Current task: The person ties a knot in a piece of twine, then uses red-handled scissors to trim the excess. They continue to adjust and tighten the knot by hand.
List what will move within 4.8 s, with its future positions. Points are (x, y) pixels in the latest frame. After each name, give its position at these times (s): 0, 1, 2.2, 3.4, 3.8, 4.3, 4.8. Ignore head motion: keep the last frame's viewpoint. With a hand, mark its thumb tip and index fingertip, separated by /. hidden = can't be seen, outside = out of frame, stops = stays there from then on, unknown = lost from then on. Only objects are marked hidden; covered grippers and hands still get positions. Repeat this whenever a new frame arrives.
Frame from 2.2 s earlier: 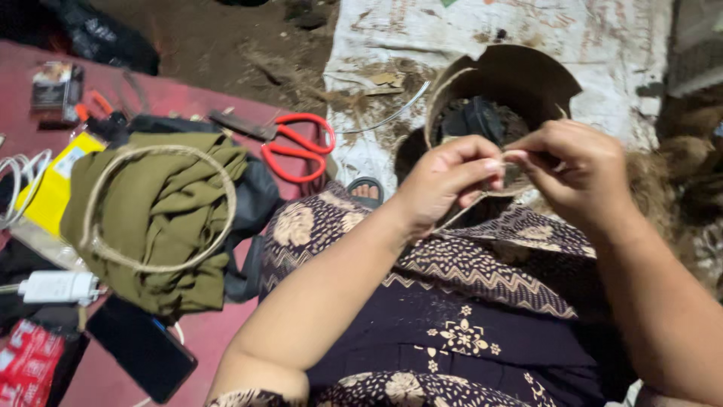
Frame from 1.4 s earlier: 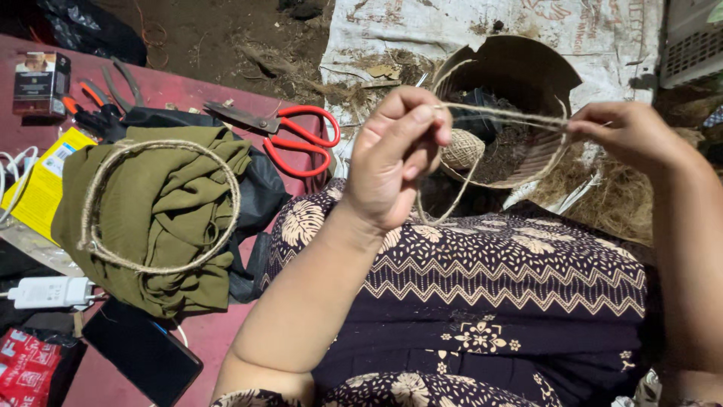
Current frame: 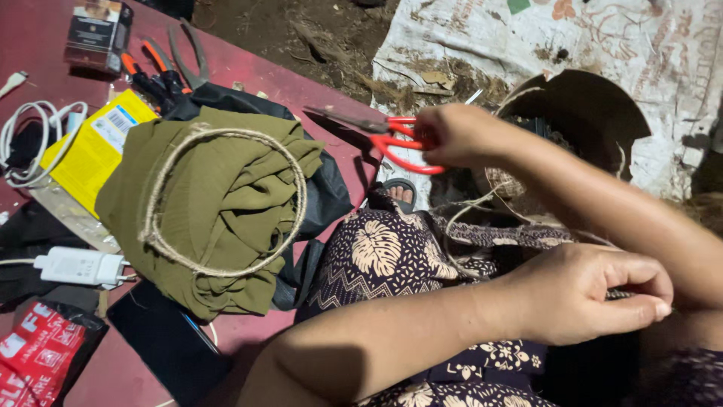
red-handled scissors: (382, 132) (618, 303) (618, 285) (590, 277) (605, 268) (604, 270) (552, 205)
piece of jute twine: (619, 294) (583, 175) (563, 199) (551, 188) (568, 207) (563, 202) (610, 236)
left hand: (658, 314)/(650, 310) (566, 165)/(574, 167) (550, 196)/(551, 203) (539, 184)/(541, 190) (560, 205)/(557, 211) (550, 200)/(549, 206) (590, 245)/(584, 252)
right hand: (433, 160)/(425, 139) (604, 332)/(533, 304) (584, 313)/(533, 293) (555, 296)/(531, 293) (571, 284)/(527, 280) (581, 291)/(533, 282) (525, 237)/(536, 221)

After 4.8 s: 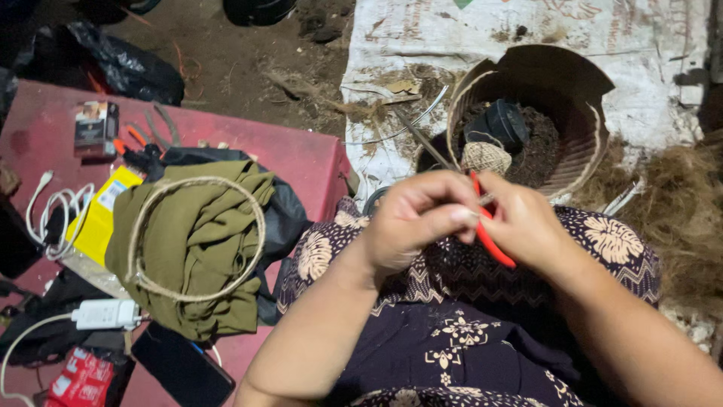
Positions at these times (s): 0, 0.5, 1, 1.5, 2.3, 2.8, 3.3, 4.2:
red-handled scissors: (463, 183) (325, 141) (287, 158) stops
piece of jute twine: (482, 203) (508, 247) (503, 247) (467, 184) (464, 191) (445, 201) (442, 191) (453, 185)
left hand: (464, 215)/(466, 223) (495, 251)/(496, 262) (490, 256)/(501, 262) (445, 187)/(449, 197) (440, 173)/(446, 171) (434, 172)/(441, 170) (424, 187)/(429, 200) (441, 184)/(449, 192)
right hand: (461, 218)/(477, 201) (344, 152)/(351, 123) (305, 176)/(314, 143) (458, 132)/(441, 125) (476, 202)/(489, 194) (449, 214)/(457, 204) (458, 190)/(459, 182) (466, 188)/(464, 182)

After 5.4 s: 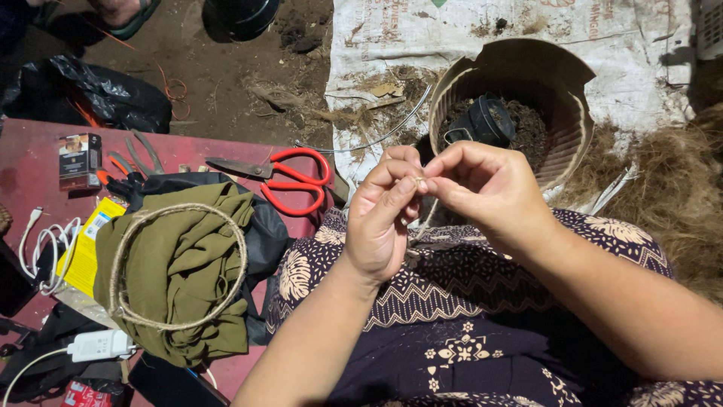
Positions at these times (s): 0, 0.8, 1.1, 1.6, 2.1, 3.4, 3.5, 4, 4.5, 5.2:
piece of jute twine: (423, 183) (423, 179) (418, 177) (426, 182) (424, 184) (426, 188) (427, 189) (428, 184) (433, 188) (491, 258)
left hand: (408, 180)/(415, 182) (413, 179)/(404, 179) (403, 176)/(400, 176) (416, 185)/(412, 183) (417, 183)/(409, 182) (414, 183)/(411, 187) (414, 185)/(411, 190) (414, 187)/(403, 184) (412, 191)/(418, 183) (484, 269)/(474, 270)
right hand: (435, 185)/(431, 176) (427, 182)/(431, 178) (435, 178)/(436, 175) (441, 181)/(440, 173) (433, 196)/(438, 184) (437, 184)/(439, 177) (439, 181)/(441, 174) (459, 158)/(464, 149) (476, 144)/(476, 139) (516, 250)/(511, 248)

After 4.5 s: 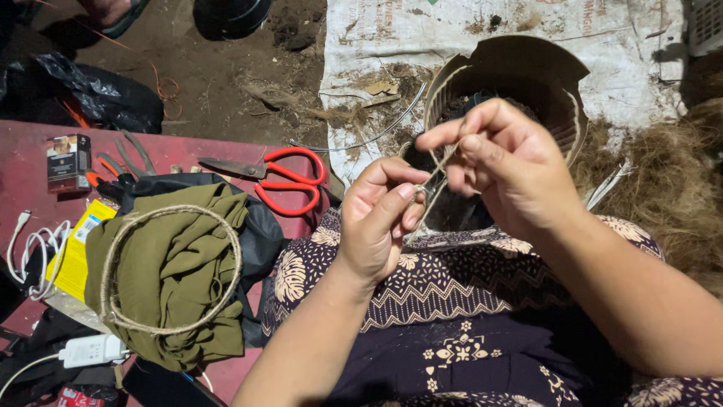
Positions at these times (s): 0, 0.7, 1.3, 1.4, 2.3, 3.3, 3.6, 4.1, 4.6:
piece of jute twine: (429, 184) (488, 254) (480, 240) (483, 235) (469, 230) (426, 247) (440, 213) (475, 221) (486, 251)
left hand: (408, 187)/(414, 179) (481, 265)/(471, 266) (467, 248)/(477, 244) (462, 245)/(470, 239) (458, 221)/(457, 232) (370, 189)/(373, 217) (418, 206)/(416, 232) (462, 220)/(454, 232) (482, 269)/(465, 278)
right hand: (472, 139)/(472, 134) (514, 245)/(508, 244) (538, 199)/(521, 188) (549, 196)/(531, 165) (485, 244)/(487, 238) (541, 213)/(546, 229) (484, 238)/(503, 187) (508, 226)/(510, 235) (534, 262)/(540, 284)

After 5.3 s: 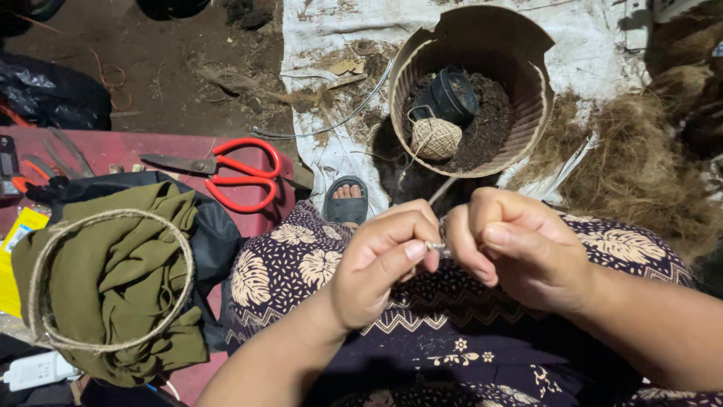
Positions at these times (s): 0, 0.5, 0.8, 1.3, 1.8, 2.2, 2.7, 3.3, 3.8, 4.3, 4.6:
piece of jute twine: (437, 246) (433, 222) (425, 231) (436, 228) (448, 232) (445, 232) (445, 226) (435, 210) (440, 219) stops
left hand: (416, 245)/(430, 260) (414, 218)/(417, 222) (412, 215)/(416, 213) (421, 224)/(424, 225) (437, 233)/(436, 234) (424, 236)/(443, 234) (440, 238)/(440, 236) (427, 215)/(429, 226) (435, 226)/(429, 242) (434, 234)/(435, 218) (435, 232)/(436, 222)
right hand: (498, 225)/(501, 252) (482, 245)/(484, 256) (453, 273)/(457, 275) (493, 250)/(490, 263) (501, 185)/(503, 213) (503, 179)/(505, 208) (512, 189)/(507, 215) (440, 226)/(451, 214) (455, 231)/(455, 225) (459, 227)/(461, 221) (458, 227)/(462, 219)

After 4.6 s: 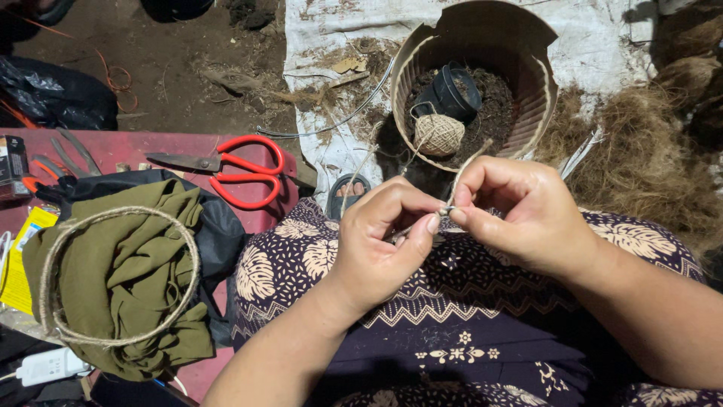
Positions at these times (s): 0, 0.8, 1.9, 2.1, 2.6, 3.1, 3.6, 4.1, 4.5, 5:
piece of jute twine: (444, 210) (444, 210) (440, 189) (441, 186) (438, 197) (439, 198) (446, 194) (448, 196) (447, 191) (445, 188)
left hand: (435, 221)/(437, 212) (438, 221)/(432, 214) (419, 198)/(424, 221) (419, 196)/(426, 216) (426, 205)/(433, 221) (425, 203)/(431, 226) (429, 205)/(442, 216) (439, 208)/(445, 203) (443, 202)/(441, 197) (442, 200)/(441, 189)
right hand: (459, 217)/(462, 209) (461, 212)/(469, 208) (457, 198)/(457, 189) (465, 201)/(468, 160) (460, 200)/(456, 183) (474, 199)/(464, 189) (468, 202)/(483, 177) (461, 188)/(465, 177) (461, 185)/(462, 172) (456, 186)/(471, 171)

